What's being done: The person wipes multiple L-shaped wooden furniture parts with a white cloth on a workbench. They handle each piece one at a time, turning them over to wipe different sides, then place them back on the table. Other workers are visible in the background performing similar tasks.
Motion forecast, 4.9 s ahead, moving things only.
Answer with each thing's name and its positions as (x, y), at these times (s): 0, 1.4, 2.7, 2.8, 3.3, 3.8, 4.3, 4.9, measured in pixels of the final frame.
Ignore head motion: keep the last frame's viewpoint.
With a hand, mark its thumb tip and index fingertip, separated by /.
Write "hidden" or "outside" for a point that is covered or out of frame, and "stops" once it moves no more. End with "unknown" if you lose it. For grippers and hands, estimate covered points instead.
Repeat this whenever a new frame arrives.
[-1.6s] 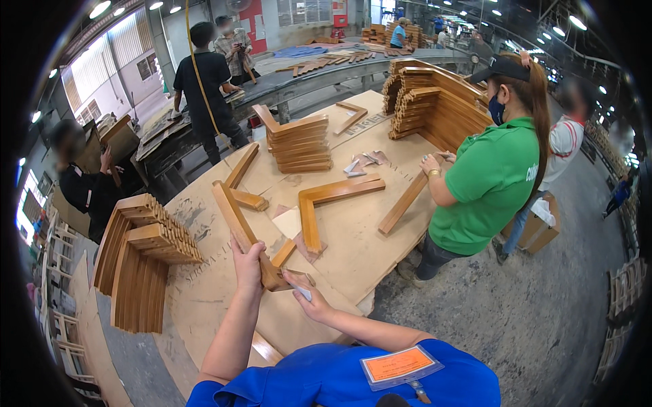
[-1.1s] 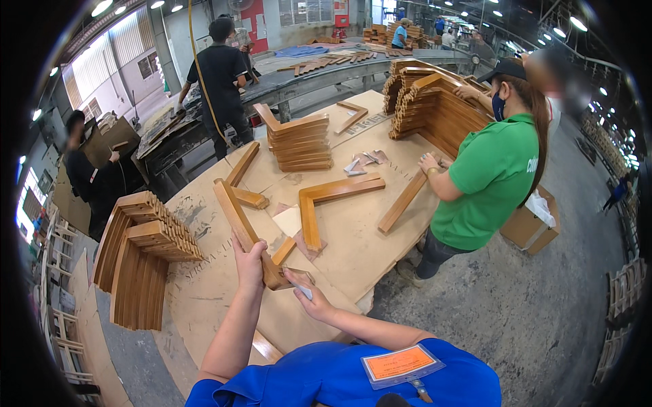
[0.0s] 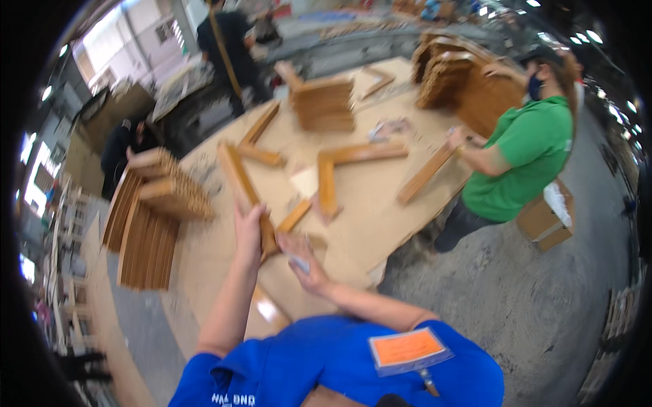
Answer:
L-shaped varnished wooden part: (257, 211) (238, 250) (246, 303) (246, 303) (239, 297) (237, 289) (241, 274) (237, 177)
white cloth with sandpaper: (300, 264) (302, 258) (315, 254) (318, 250) (324, 247) (328, 250) (314, 241) (249, 196)
left hand: (263, 205)/(245, 190) (229, 239)/(218, 235) (225, 284)/(216, 280) (224, 284)/(216, 281) (218, 276)/(211, 273) (217, 267)/(211, 263) (208, 246)/(224, 243) (241, 206)/(242, 198)
right hand: (293, 261)/(281, 244) (295, 261)/(280, 251) (311, 259)/(301, 255) (313, 256)/(305, 251) (318, 251)/(309, 248) (318, 254)/(309, 249) (308, 245)/(295, 235) (239, 204)/(241, 180)

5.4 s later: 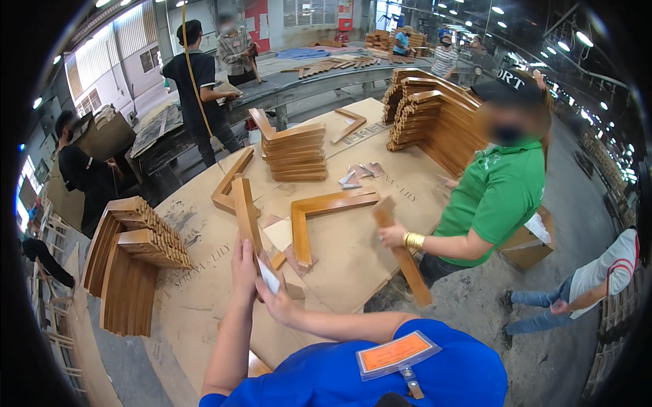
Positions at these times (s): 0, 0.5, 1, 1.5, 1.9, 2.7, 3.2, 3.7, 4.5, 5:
L-shaped varnished wooden part: (251, 232) (260, 237) (268, 241) (279, 252) (287, 256) (281, 250) (254, 278) (242, 289) (247, 303) (247, 304)
white cloth with sandpaper: (268, 276) (274, 288) (282, 273) (297, 242) (310, 231) (296, 241) (360, 161) (407, 115) (429, 123) (427, 116)
left hand: (247, 240)/(247, 228) (263, 251)/(259, 233) (272, 266)/(266, 242) (283, 279)/(272, 253) (289, 286)/(278, 258) (280, 276)/(273, 253) (263, 294)/(253, 263) (252, 300)/(246, 280) (261, 320)/(256, 305) (259, 320)/(257, 310)
right hand: (256, 270)/(255, 248) (261, 281)/(268, 254) (267, 263)/(271, 243) (285, 241)/(283, 229) (295, 227)/(296, 214) (283, 243)/(284, 226) (357, 147)/(357, 147) (401, 98)/(401, 103) (435, 105)/(458, 94) (435, 96)/(457, 94)

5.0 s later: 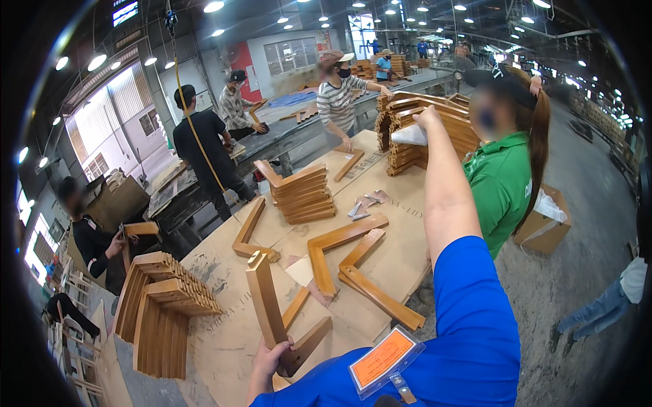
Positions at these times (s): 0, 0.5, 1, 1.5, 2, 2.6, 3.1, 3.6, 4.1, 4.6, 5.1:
L-shaped varnished wooden part: (275, 331) (273, 332) (274, 334) (275, 336) (272, 317) (274, 306) (277, 293) (303, 284) (333, 293) (309, 286) (253, 305)
white cloth with sandpaper: (410, 135) (412, 133) (416, 131) (390, 152) (324, 319) (312, 309) (324, 320) (329, 324) (361, 336) (336, 318) (283, 337)
left hand: (287, 344)/(285, 335) (285, 345)/(285, 338) (286, 348)/(285, 340) (286, 343)/(288, 339) (283, 324)/(283, 319) (285, 315)/(278, 303) (271, 284)/(272, 279) (305, 289)/(298, 273) (322, 301)/(323, 288) (314, 344)/(296, 326) (288, 371)/(263, 363)
right hand: (412, 115)/(432, 107) (418, 109)/(433, 107) (423, 106)/(433, 111) (385, 138)/(386, 138) (325, 298)/(318, 297) (314, 302)/(311, 291) (326, 302)/(315, 293) (327, 310)/(317, 304) (334, 307)/(326, 305) (321, 280)/(315, 279) (269, 306)/(269, 312)

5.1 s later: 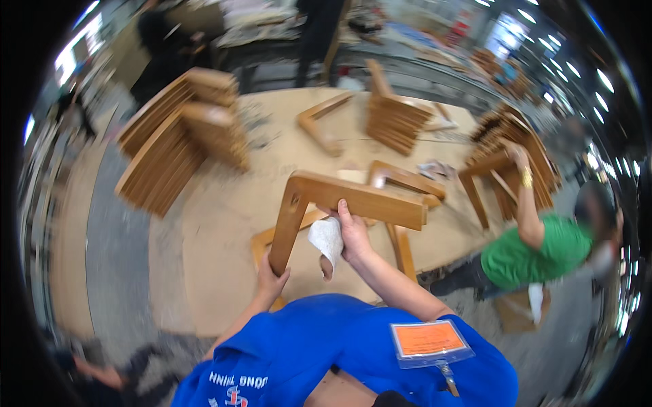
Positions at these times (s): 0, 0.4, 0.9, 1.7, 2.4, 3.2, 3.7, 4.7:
L-shaped varnished wooden part: (314, 189) (214, 203) (211, 182) stops
L-shaped varnished wooden part: (262, 239) (262, 239) (262, 239) (262, 239) (265, 236) (281, 248) (291, 264) (296, 217)
white cloth with sandpaper: (326, 241) (355, 272) (421, 319) (398, 352) (504, 196) (392, 300) (410, 295) (430, 253)
left hand: (287, 270)/(267, 249) (220, 276)/(208, 269) (198, 235)/(188, 227) (201, 234)/(186, 225) (269, 289)/(267, 270) (272, 289)/(278, 272) (262, 197)/(275, 195) (299, 143)/(290, 136)
right hand: (338, 203)/(325, 206) (348, 244)/(348, 239) (420, 301)/(423, 303) (401, 329)/(407, 337) (520, 174)/(530, 177) (397, 276)/(395, 275) (410, 295)/(407, 289) (431, 255)/(432, 245)

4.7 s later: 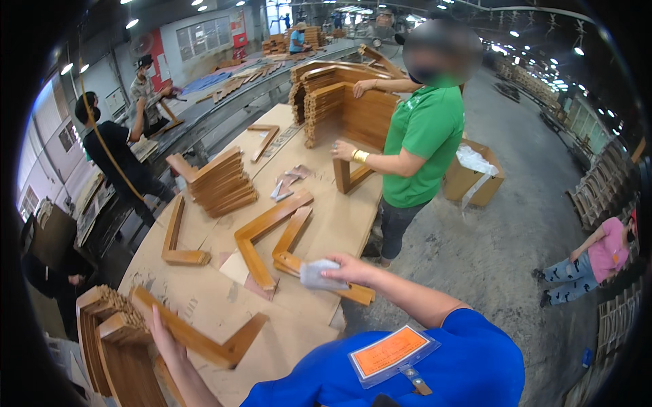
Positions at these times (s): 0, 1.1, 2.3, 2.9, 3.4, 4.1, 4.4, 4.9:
L-shaped varnished wooden part: (212, 351) (199, 326) (210, 321) (197, 349) (198, 333) (199, 332) (199, 332) (205, 332)
white cloth with sandpaper: (322, 275) (386, 285) (322, 281) (322, 293) (296, 303) (246, 319) stops
left hand: (154, 309)/(150, 305) (172, 287)/(163, 282) (194, 299)/(172, 292) (176, 327)/(158, 321) (186, 321)/(160, 321) (207, 325)/(176, 327) (206, 324)/(175, 326) (212, 325)/(179, 327)
right hand: (322, 276)/(317, 266) (382, 284)/(382, 277) (324, 286)/(313, 280) (322, 299)/(312, 294) (299, 310)/(283, 304) (252, 336)/(225, 328) stops

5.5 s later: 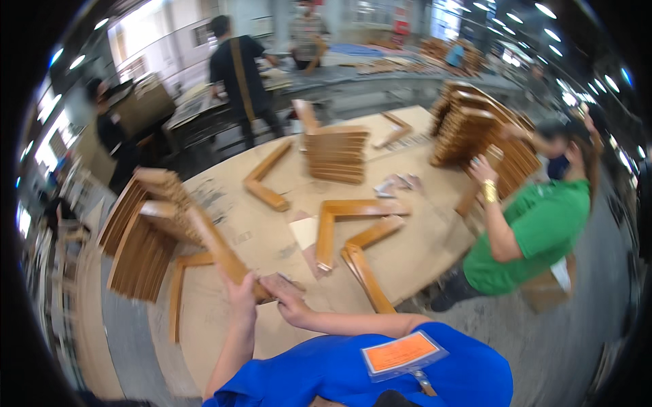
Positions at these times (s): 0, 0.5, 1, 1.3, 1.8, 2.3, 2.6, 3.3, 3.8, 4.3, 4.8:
L-shaped varnished wooden part: (239, 273) (245, 267) (241, 266) (239, 264) (221, 278) (216, 278) (216, 279) (216, 282) (212, 296) (214, 284) (234, 260)
white cloth with sandpaper: (286, 283) (288, 284) (289, 284) (290, 283) (291, 286) (290, 283) (282, 282) (298, 284) (272, 290) (262, 284) (273, 273)
left hand: (253, 275)/(222, 257) (257, 267)/(219, 253) (250, 265)/(216, 253) (248, 264)/(212, 255) (230, 275)/(198, 270) (221, 271)/(194, 267) (221, 272)/(195, 266) (218, 278)/(193, 273) (206, 282)/(193, 269) (211, 274)/(197, 263) (242, 259)/(216, 244)
right hand: (285, 297)/(265, 278) (295, 297)/(273, 276) (294, 292)/(274, 273) (297, 293)/(278, 275) (295, 294)/(277, 281) (293, 290)/(277, 279) (288, 291)/(269, 281) (298, 292)/(282, 283) (279, 310)/(261, 299) (253, 302)/(243, 292) (268, 298)/(257, 279)

